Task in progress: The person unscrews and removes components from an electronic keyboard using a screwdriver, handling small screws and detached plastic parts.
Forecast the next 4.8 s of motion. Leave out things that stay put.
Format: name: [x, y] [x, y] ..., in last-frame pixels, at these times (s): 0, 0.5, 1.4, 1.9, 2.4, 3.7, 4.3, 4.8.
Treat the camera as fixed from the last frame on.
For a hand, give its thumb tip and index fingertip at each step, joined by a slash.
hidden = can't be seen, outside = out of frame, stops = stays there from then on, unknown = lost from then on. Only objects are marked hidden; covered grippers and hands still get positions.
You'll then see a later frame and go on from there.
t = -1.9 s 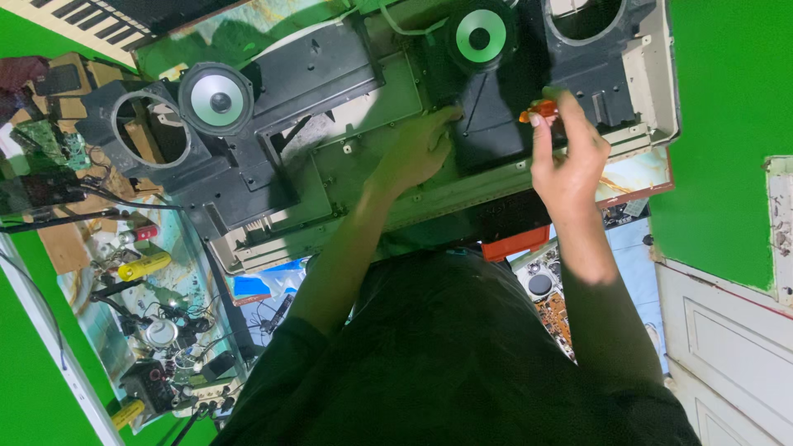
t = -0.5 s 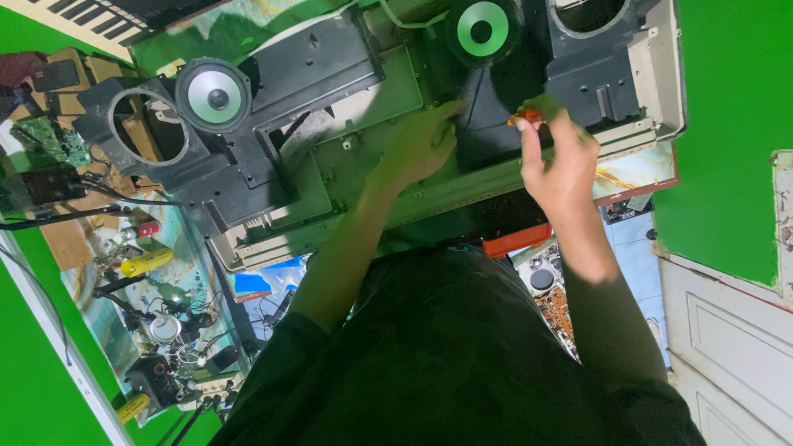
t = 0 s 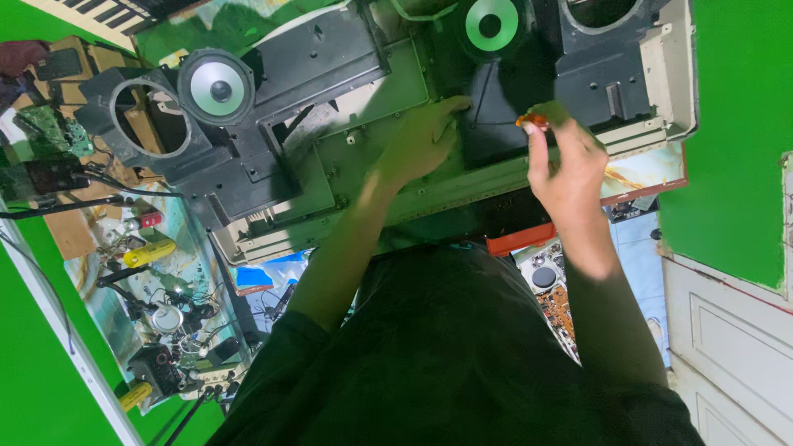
orange-handled screwdriver: [524, 123] [535, 116] [524, 128] [532, 122] [526, 125] [497, 125] [501, 126] [503, 131]
left hand: [452, 128]/[466, 101] [446, 130]/[458, 105] [452, 126]/[462, 99] [443, 137]/[453, 110] [447, 132]/[458, 106] [493, 135]/[498, 122] [496, 134]/[500, 120] [501, 136]/[512, 119]
right hand: [536, 126]/[541, 111] [548, 117]/[558, 105] [536, 128]/[544, 113] [541, 122]/[552, 112] [539, 125]/[549, 108] [515, 132]/[512, 117] [514, 126]/[521, 105] [515, 127]/[507, 92]

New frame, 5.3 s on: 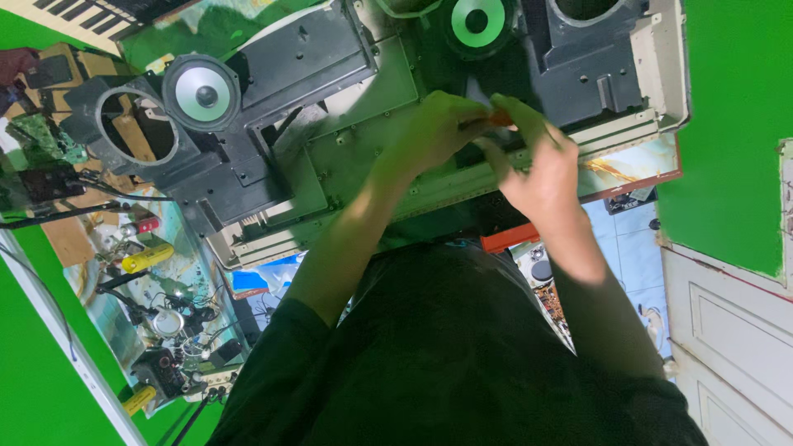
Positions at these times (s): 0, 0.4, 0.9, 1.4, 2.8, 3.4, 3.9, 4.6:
orange-handled screwdriver: [494, 119] [505, 119] [529, 120] [541, 115] [505, 116] [496, 119] stops
left hand: [488, 129]/[494, 116] [495, 133]/[506, 114] [460, 147]/[467, 118] [446, 137]/[448, 125] [447, 131]/[449, 121] [482, 134]/[495, 110] [487, 132]/[492, 117] [477, 129]/[484, 121]
right hand: [492, 142]/[506, 103] [522, 125]/[522, 104] [551, 118]/[558, 100] [564, 111]/[568, 103] [523, 123]/[521, 95] [499, 130]/[505, 84] [500, 131]/[502, 103] [513, 132]/[500, 108]

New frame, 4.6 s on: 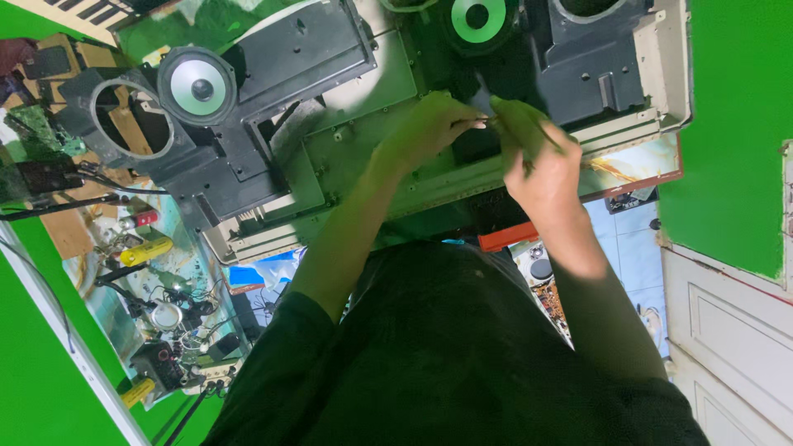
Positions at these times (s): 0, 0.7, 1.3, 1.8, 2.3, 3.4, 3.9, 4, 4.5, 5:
orange-handled screwdriver: [494, 119] [495, 117] [498, 114] [499, 111] [497, 111] [506, 109] [507, 109] [502, 110] [498, 111] [532, 114]
left hand: [480, 124]/[487, 116] [477, 125]/[479, 120] [477, 122]/[481, 116] [481, 124]/[485, 116] [478, 121]/[484, 113] [480, 123]/[485, 117] [481, 122]/[486, 116] [482, 121]/[487, 114] [483, 123]/[483, 109] [460, 123]/[462, 120]
right hand: [516, 129]/[503, 104] [516, 121]/[504, 97] [520, 120]/[508, 96] [524, 115]/[509, 93] [521, 119]/[508, 99] [528, 107]/[518, 93] [527, 104]/[517, 94] [523, 112]/[513, 100] [521, 117]/[511, 101] [551, 113]/[552, 102]

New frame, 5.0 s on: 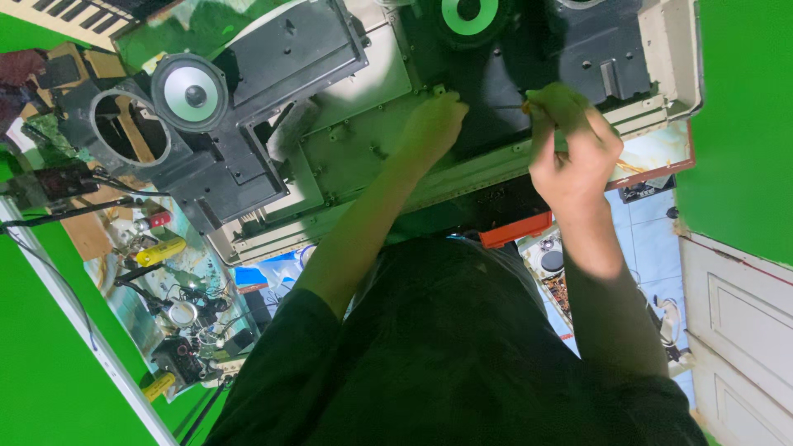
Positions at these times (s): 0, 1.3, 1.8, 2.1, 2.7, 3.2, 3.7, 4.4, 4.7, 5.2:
orange-handled screwdriver: [525, 108] [520, 110] [510, 110] [506, 113] [507, 111] [513, 105] [502, 118] [504, 109] [504, 107] [503, 98]
left hand: [458, 118]/[460, 114] [453, 117]/[458, 102] [467, 116]/[471, 103] [481, 117]/[485, 107] [480, 115]/[485, 109] [479, 117]/[481, 105] [482, 121]/[487, 113] [489, 123]/[490, 109] [489, 121]/[484, 112] [483, 112]/[488, 102]
right hand: [545, 106]/[545, 95] [544, 110]/[537, 96] [534, 117]/[529, 102] [529, 117]/[525, 99] [525, 113]/[521, 100] [521, 109]/[531, 85] [513, 129]/[513, 90] [522, 119]/[514, 80] [505, 108]/[510, 92] [520, 101]/[528, 83]

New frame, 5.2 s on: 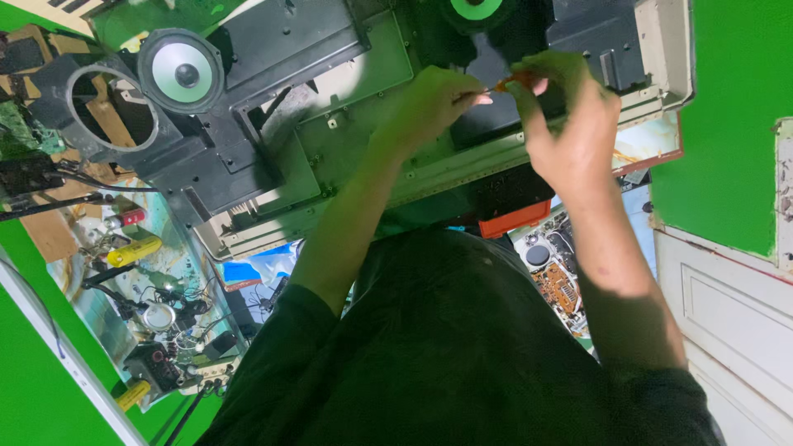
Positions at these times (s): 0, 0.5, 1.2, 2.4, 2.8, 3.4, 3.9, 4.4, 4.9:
orange-handled screwdriver: [504, 85] [503, 85] [501, 91] [507, 90] [500, 98] [491, 97] [498, 97] stops
right hand: [524, 87]/[533, 67] [524, 87]/[516, 57] [515, 98]/[507, 61] [521, 98]/[518, 63] [516, 93]/[508, 61] [500, 88]/[496, 60] [510, 82]/[501, 57] stops

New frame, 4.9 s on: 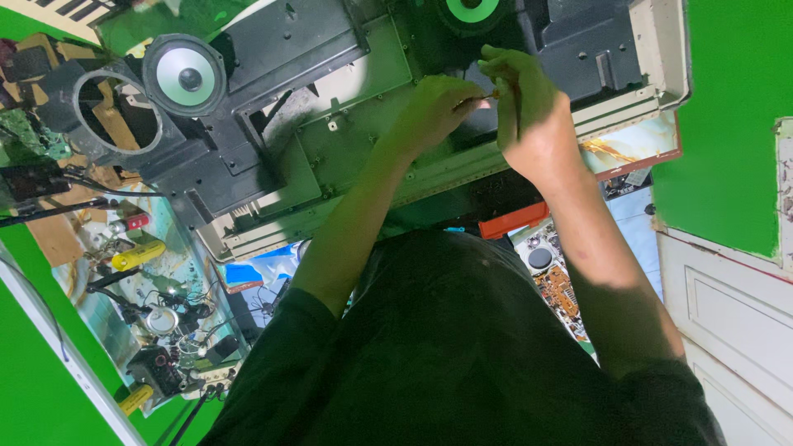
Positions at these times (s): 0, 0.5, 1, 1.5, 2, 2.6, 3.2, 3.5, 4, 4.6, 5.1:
orange-handled screwdriver: [496, 95] [495, 94] [497, 91] [490, 94] [488, 92] [487, 91] [484, 92] [498, 82] [497, 80] [511, 87] [527, 106]
left hand: [481, 104]/[487, 95] [486, 106]/[488, 95] [483, 103]/[485, 94] [477, 103]/[483, 98] [477, 102]/[484, 96] [473, 102]/[481, 95] [471, 101]/[479, 91] [479, 101]/[486, 97] [479, 101]/[485, 99] [484, 106]/[487, 99] [509, 114]/[505, 103]
right hand: [508, 82]/[499, 57] [509, 83]/[499, 58] [510, 79]/[501, 51] [497, 86]/[485, 60] [499, 79]/[489, 53] [499, 78]/[489, 57] [493, 78]/[487, 65] [512, 57]/[508, 47] [510, 64]/[506, 52] [524, 81]/[531, 73] [536, 107]/[559, 65]

